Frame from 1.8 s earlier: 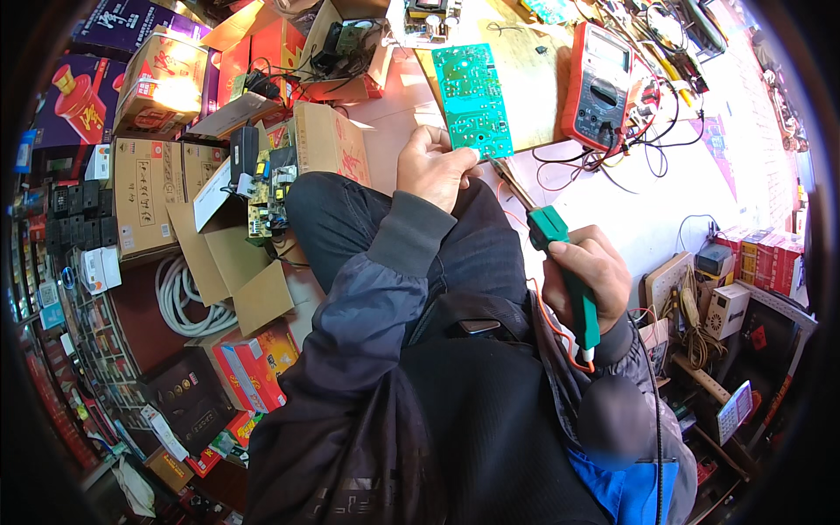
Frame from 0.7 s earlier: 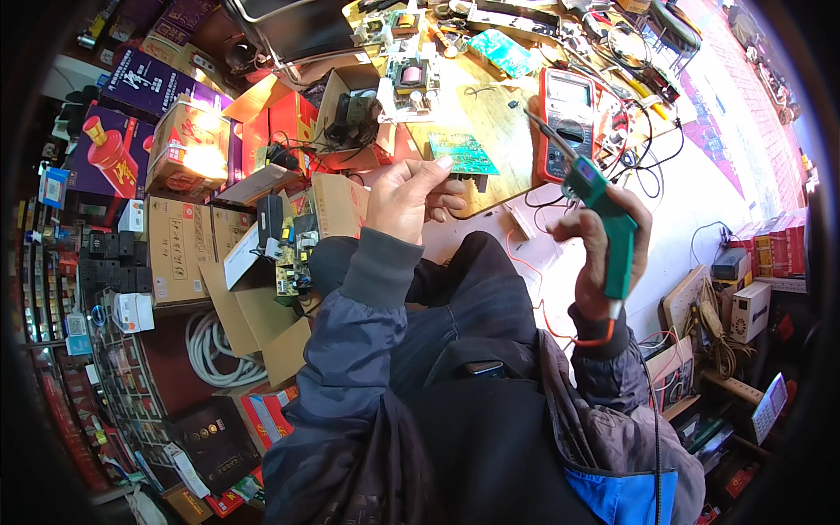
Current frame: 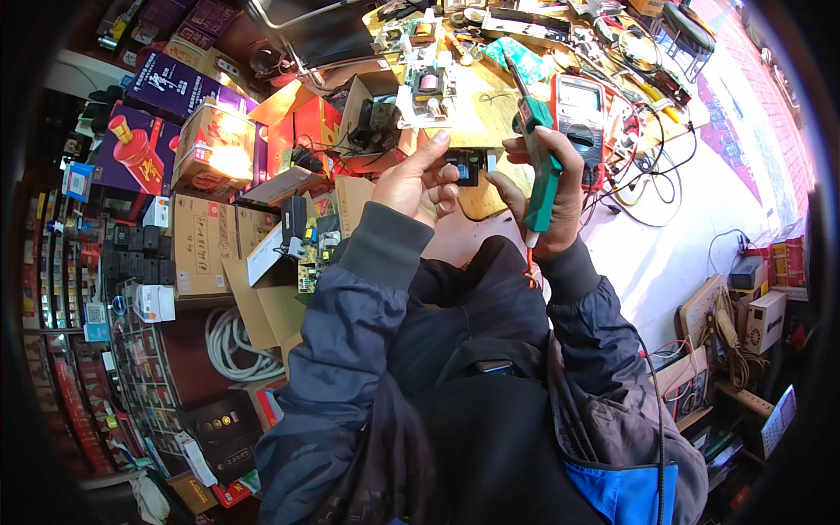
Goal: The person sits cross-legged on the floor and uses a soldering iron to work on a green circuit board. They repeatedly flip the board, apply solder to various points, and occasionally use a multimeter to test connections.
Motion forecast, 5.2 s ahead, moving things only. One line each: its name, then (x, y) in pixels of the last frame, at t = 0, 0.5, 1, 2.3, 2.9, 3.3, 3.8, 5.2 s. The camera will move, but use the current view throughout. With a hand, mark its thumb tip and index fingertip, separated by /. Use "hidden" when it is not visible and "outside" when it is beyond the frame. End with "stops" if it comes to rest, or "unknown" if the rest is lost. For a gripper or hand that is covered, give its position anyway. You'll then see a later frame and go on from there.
green circuit board: (467, 163) (462, 140) (461, 128) (463, 127) (462, 129) (463, 130) (465, 136) (465, 174)
green soldering iron: (539, 131) (521, 96) (513, 88) (513, 90) (514, 92) (517, 95) (521, 101) (528, 152)
left hand: (440, 135)/(442, 154) (433, 108)/(430, 127) (444, 118)/(438, 111) (444, 119)/(438, 112) (444, 118)/(438, 112) (443, 119)/(440, 113) (446, 125)/(443, 118) (428, 185)/(432, 195)
right hand: (489, 179)/(541, 132) (481, 138)/(526, 86) (474, 123)/(517, 75) (471, 126)/(512, 78) (472, 129)/(515, 80) (472, 133)/(519, 82) (474, 142)/(522, 91) (482, 206)/(531, 161)

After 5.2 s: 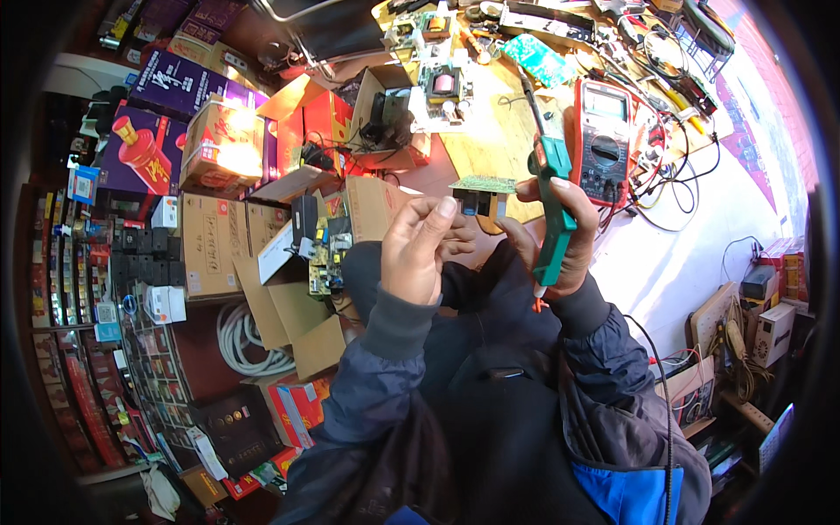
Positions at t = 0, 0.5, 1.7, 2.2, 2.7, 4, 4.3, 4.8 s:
green circuit board: (483, 192) (495, 210) (489, 224) (493, 207) (495, 191) (499, 165) stops
green soldering iron: (551, 171) (554, 217) (542, 244) (550, 236) (614, 300) (623, 275) (645, 261) (647, 255)
thin piece of solder wire: (512, 100) (512, 100) (512, 100) (512, 100) (512, 100) (512, 100) (512, 100) (495, 135)
left hand: (443, 203)/(447, 210) (461, 231)/(467, 237) (482, 269)/(492, 271) (493, 255)/(500, 259) (499, 240)/(505, 242) (448, 192)/(448, 196) (502, 90)/(495, 82) (506, 100)/(498, 89)
right hand: (499, 224)/(555, 183) (520, 253)/(556, 229) (518, 275)/(538, 255) (526, 266)/(548, 243) (609, 335)/(635, 303) (613, 308)/(643, 274) (636, 299)/(663, 266) (638, 289)/(667, 258)

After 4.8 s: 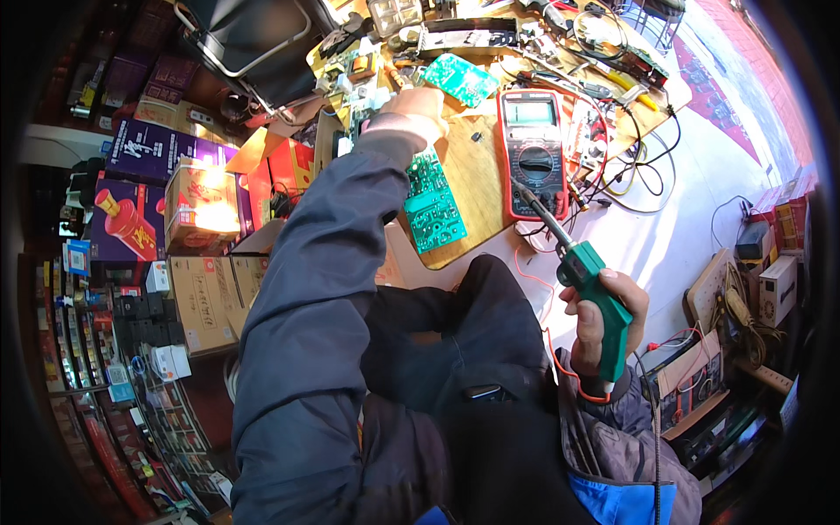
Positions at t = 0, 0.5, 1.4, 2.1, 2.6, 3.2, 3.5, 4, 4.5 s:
green soldering iron: (587, 272) (554, 293) (508, 298) (505, 296) (508, 295) (524, 300) (526, 300) (538, 297) (559, 283)
thin piece of solder wire: (423, 170) (401, 226) (442, 241) (444, 239) (428, 243) (409, 248) (400, 253) (407, 131) hidden
left hand: (438, 126)/(430, 116) (381, 237)/(386, 227) (428, 252)/(424, 247) (430, 250)/(429, 245) unknown
right hand: (580, 309)/(611, 270) (547, 330)/(572, 291) (510, 326)/(513, 301) (509, 323)/(512, 297) (513, 323)/(515, 296) (524, 329)/(535, 299) (527, 329)/(539, 299) (536, 326)/(553, 297) (556, 317)/(580, 281)

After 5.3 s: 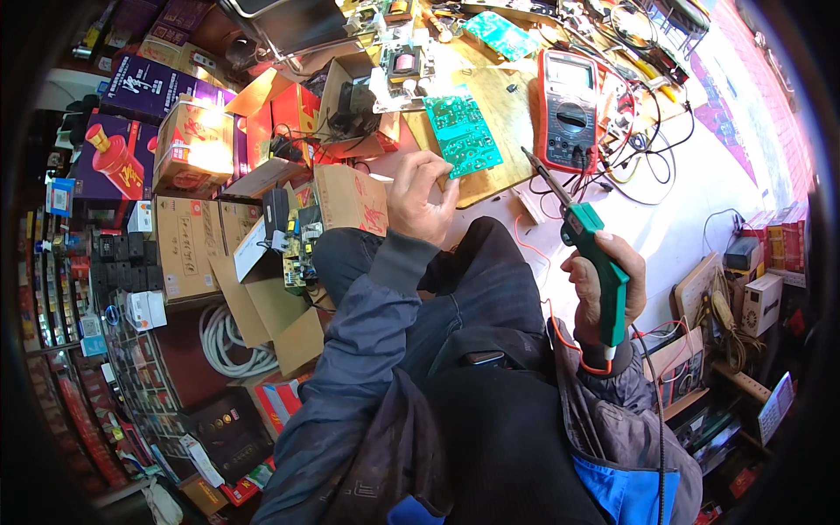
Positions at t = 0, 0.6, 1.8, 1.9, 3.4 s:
green soldering iron: (587, 232) (586, 229) (563, 222) (559, 226) (457, 280)
left hand: (453, 178)/(447, 167) (459, 174)/(455, 162) (489, 266)/(495, 261) (499, 279)/(510, 273) (459, 324)/(464, 264)
right hand: (572, 265)/(602, 234) (576, 262)/(603, 230) (551, 271)/(568, 234) (547, 272)/(559, 238) (486, 337)/(487, 293)

